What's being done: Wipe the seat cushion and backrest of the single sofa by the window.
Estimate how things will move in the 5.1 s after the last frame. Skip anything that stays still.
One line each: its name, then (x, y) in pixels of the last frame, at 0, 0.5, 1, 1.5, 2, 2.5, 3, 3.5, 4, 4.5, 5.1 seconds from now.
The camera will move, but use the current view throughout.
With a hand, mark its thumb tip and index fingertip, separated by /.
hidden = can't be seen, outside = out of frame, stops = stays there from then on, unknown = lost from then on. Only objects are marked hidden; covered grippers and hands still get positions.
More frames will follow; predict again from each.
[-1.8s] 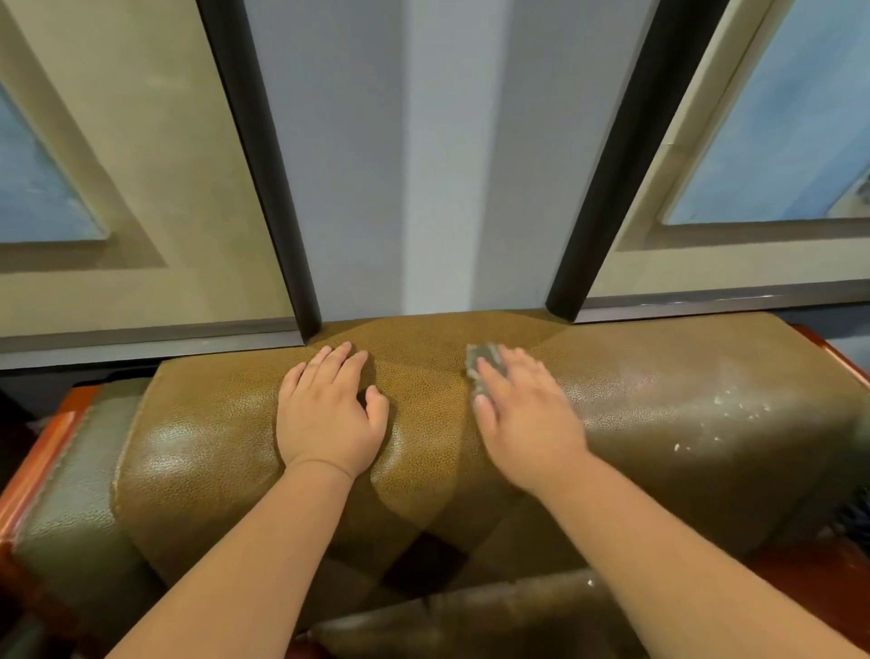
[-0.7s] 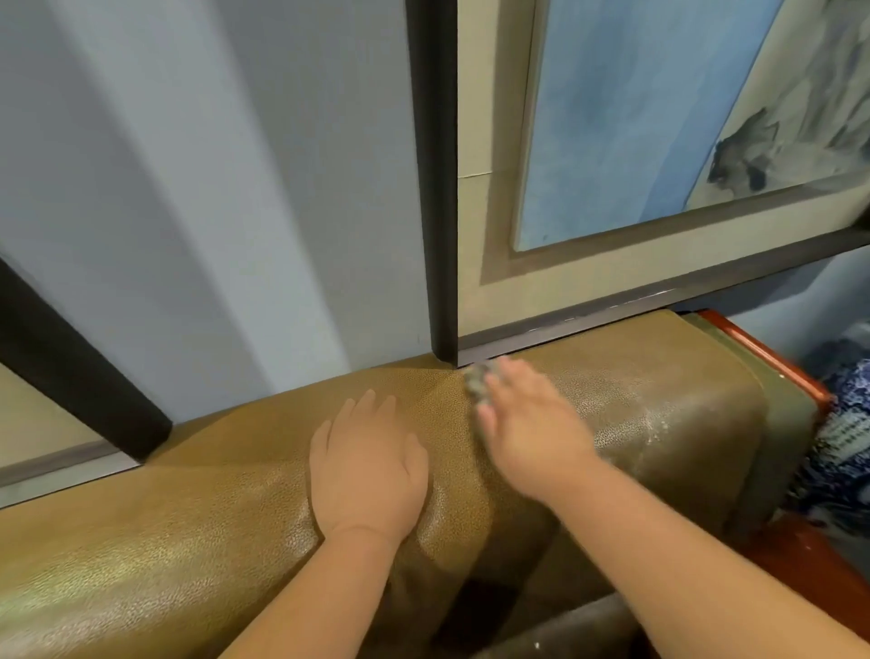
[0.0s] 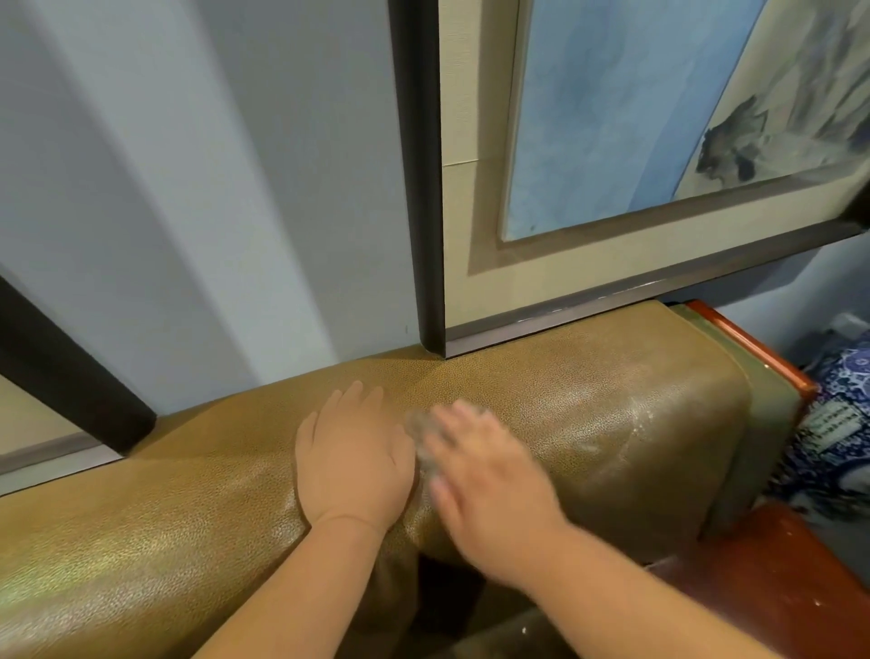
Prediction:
small gray cleaning cloth: (424, 435) (494, 477) (573, 424) (589, 345) (665, 311) (719, 370) (712, 435) (682, 477) (624, 522) (646, 546) (715, 534)
left hand: (393, 426)/(372, 397) (410, 440)/(421, 429) (537, 428)/(509, 381) (531, 431)/(507, 385) (533, 425)/(507, 380) (532, 417)/(515, 370) (535, 420)/(515, 373) (548, 432)/(525, 378) (557, 443)/(550, 389) (627, 473)/(623, 387) (623, 466)/(626, 385)
right hand: (437, 476)/(433, 427) (499, 526)/(498, 463) (593, 467)/(577, 420) (602, 366)/(585, 343) (653, 322)/(659, 309) (709, 385)/(730, 361) (682, 435)/(712, 427) (645, 471)/(686, 468) (595, 511)/(638, 513) (618, 533)/(659, 538) (690, 515)/(720, 527)

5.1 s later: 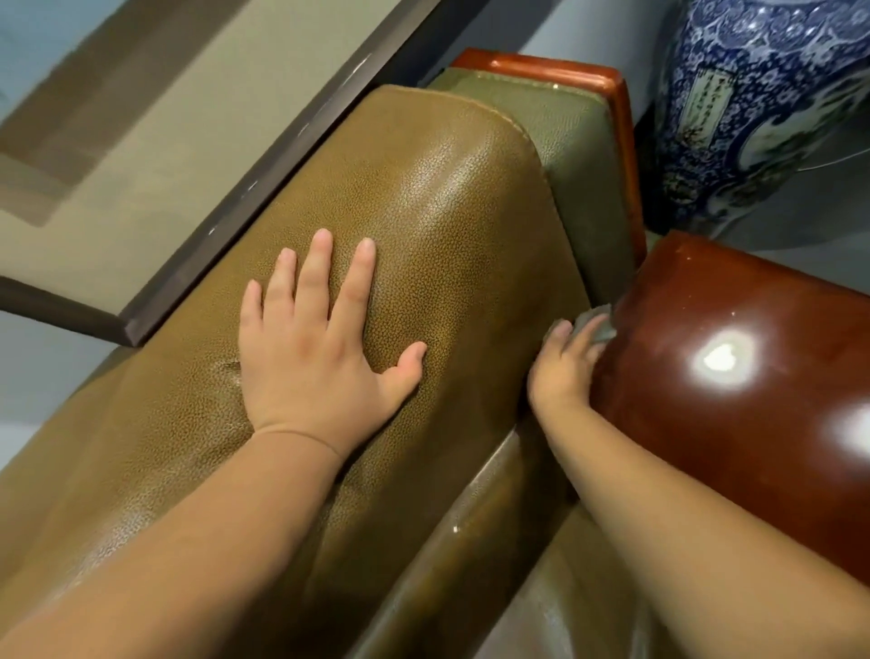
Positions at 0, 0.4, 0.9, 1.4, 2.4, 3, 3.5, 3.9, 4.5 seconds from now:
small gray cleaning cloth: (593, 325) (555, 280) (537, 281) (489, 277) (473, 400) (371, 414) (436, 412) (387, 469) (451, 481)
left hand: (411, 343)/(354, 244) (412, 350)/(355, 249) (390, 331)/(356, 247) (303, 398)/(315, 320) (321, 430)/(299, 340) (312, 427)/(295, 336) (313, 430)/(284, 338) (311, 427)/(283, 338) (233, 582)/(220, 484)
right hand: (559, 323)/(599, 312) (526, 294)/(562, 265) (499, 298)/(541, 267) (436, 291)/(488, 250) (426, 419)/(482, 381) (328, 469)/(380, 393) (394, 455)/(437, 391) (351, 517)/(408, 444) (407, 491)/(458, 461)

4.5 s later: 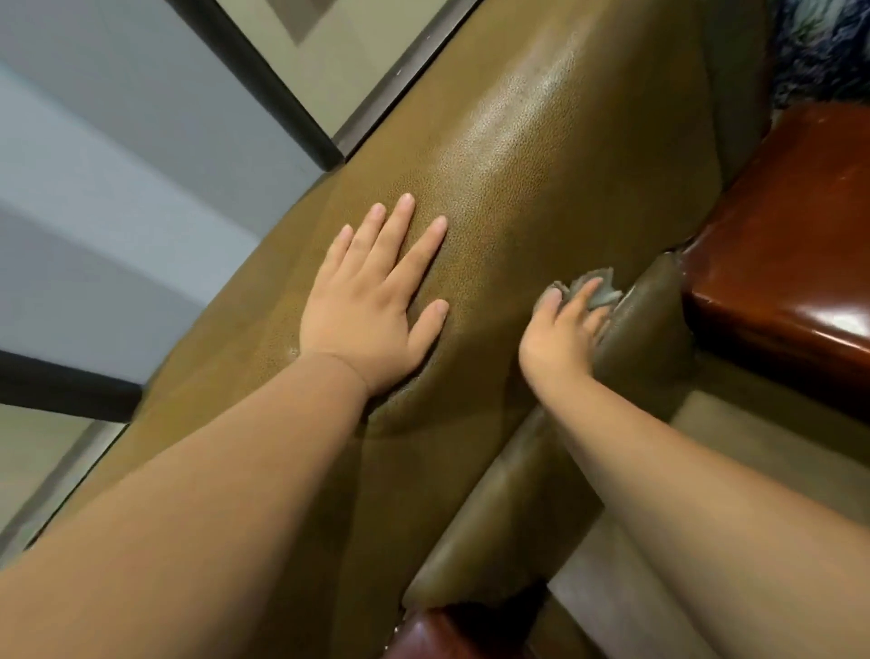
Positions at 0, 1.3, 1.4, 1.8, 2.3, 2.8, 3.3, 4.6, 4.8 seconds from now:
small gray cleaning cloth: (593, 289) (512, 320) (446, 310) (380, 339) (396, 411) (430, 406) (439, 484) (366, 636) (305, 646)
left hand: (440, 303)/(432, 223) (424, 292)/(422, 221) (422, 293)/(423, 227) (327, 364)/(337, 299) (313, 397)/(303, 328) (309, 389)/(306, 325) (206, 501)/(203, 428) (150, 618)/(123, 535) (158, 611)/(116, 532)
right hand: (555, 292)/(595, 282) (476, 341)/(518, 307) (406, 363)/(443, 308) (353, 385)/(387, 320) (354, 456)/(400, 400) (395, 436)/(446, 394) (405, 501)/(454, 463) (331, 646)/(392, 610) outside/(334, 621)

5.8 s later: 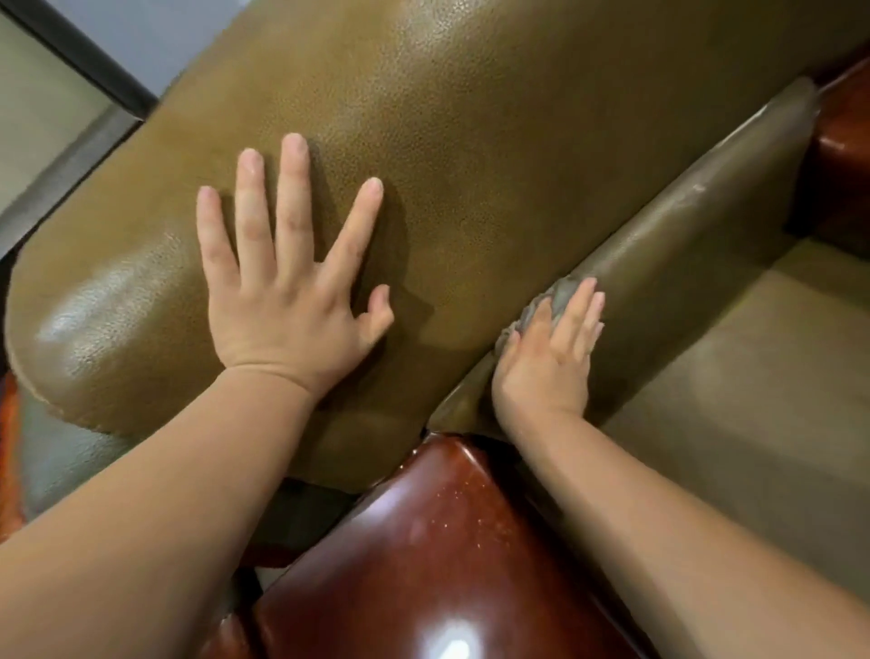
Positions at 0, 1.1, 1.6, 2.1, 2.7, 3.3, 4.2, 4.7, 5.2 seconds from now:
small gray cleaning cloth: (546, 306) (737, 166) (798, 95) (798, 104) (752, 243) (815, 225) (733, 276) (624, 311) (608, 309)
left hand: (368, 277)/(354, 181) (647, 259)/(657, 176) (645, 282)/(662, 203) (649, 280)/(663, 204) (649, 281)/(665, 204) (654, 284)/(673, 207) (613, 339)/(619, 262) (572, 377)/(565, 304) (553, 391)/(540, 329)
right hand: (518, 337)/(549, 299) (722, 194)/(750, 147) (785, 113)/(812, 87) (784, 115)/(813, 94) (738, 233)/(770, 230) (781, 225)/(797, 228) (721, 292)/(712, 281) (607, 329)/(621, 302) (582, 334)/(613, 291)

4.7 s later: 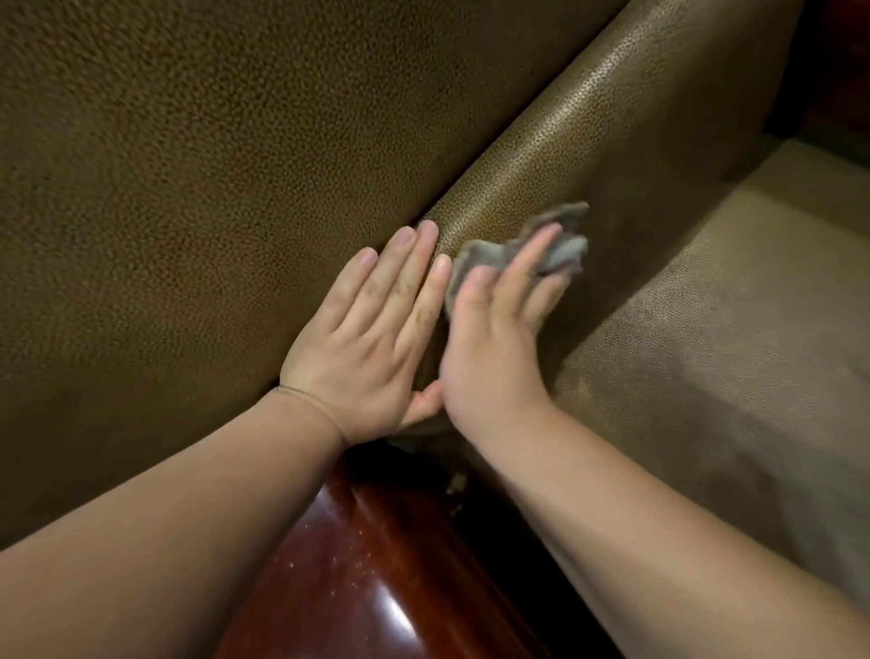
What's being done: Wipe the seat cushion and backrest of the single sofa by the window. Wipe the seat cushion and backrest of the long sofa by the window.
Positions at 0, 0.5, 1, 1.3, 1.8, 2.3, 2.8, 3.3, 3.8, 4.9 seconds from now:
small gray cleaning cloth: (523, 251) (491, 249) (462, 370) (417, 375) (456, 304) (598, 441) hidden hidden hidden hidden
left hand: (448, 352)/(427, 244) (418, 375)/(387, 285) (339, 456)/(308, 369) (332, 452)/(303, 363) (328, 443)/(300, 364) (400, 474)/(331, 401) outside unknown
right hand: (494, 279)/(525, 238) (454, 290)/(499, 220) (417, 393)/(459, 369) (408, 352)/(450, 378) (390, 312)/(468, 276) (588, 413)/(598, 426) unknown

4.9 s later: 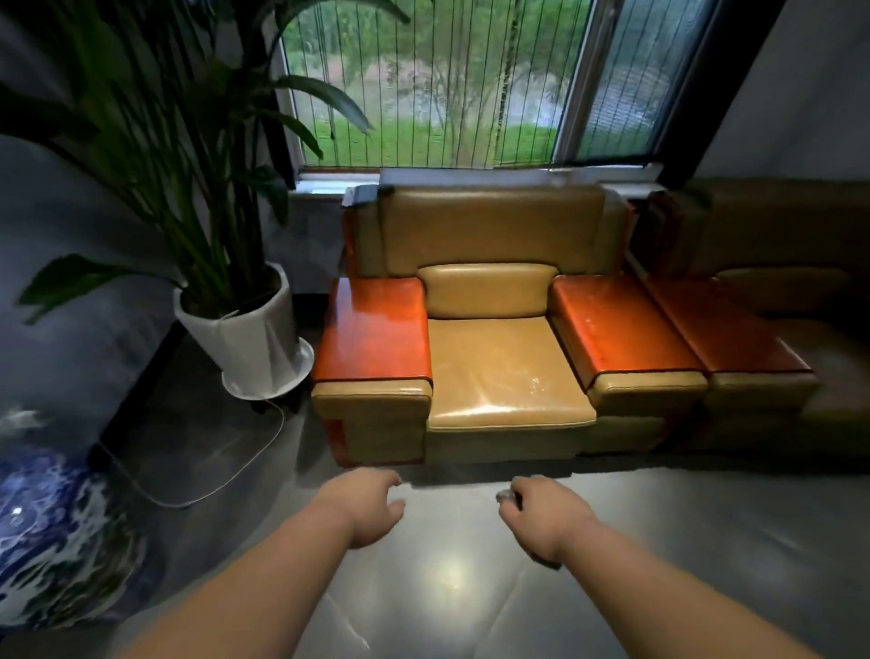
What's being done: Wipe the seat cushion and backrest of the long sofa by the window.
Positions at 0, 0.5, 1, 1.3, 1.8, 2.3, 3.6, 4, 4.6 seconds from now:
small gray cleaning cloth: (507, 497) (501, 373) (508, 340) (481, 362) (465, 389) (444, 398) hidden (454, 348) (441, 329)
left hand: (402, 496)/(399, 477) (429, 372)/(427, 368) (452, 331)/(447, 334) (436, 337)/(431, 331) (423, 357)/(417, 339) (422, 358)/(417, 339) (423, 350)/(416, 341) (428, 315)/(419, 301) (429, 316)/(419, 302)
right hand: (500, 493)/(510, 508) (495, 371)/(503, 381) (505, 337)/(507, 341) (478, 360)/(482, 366) (456, 406)/(451, 391) (446, 409)/(441, 398) unknown

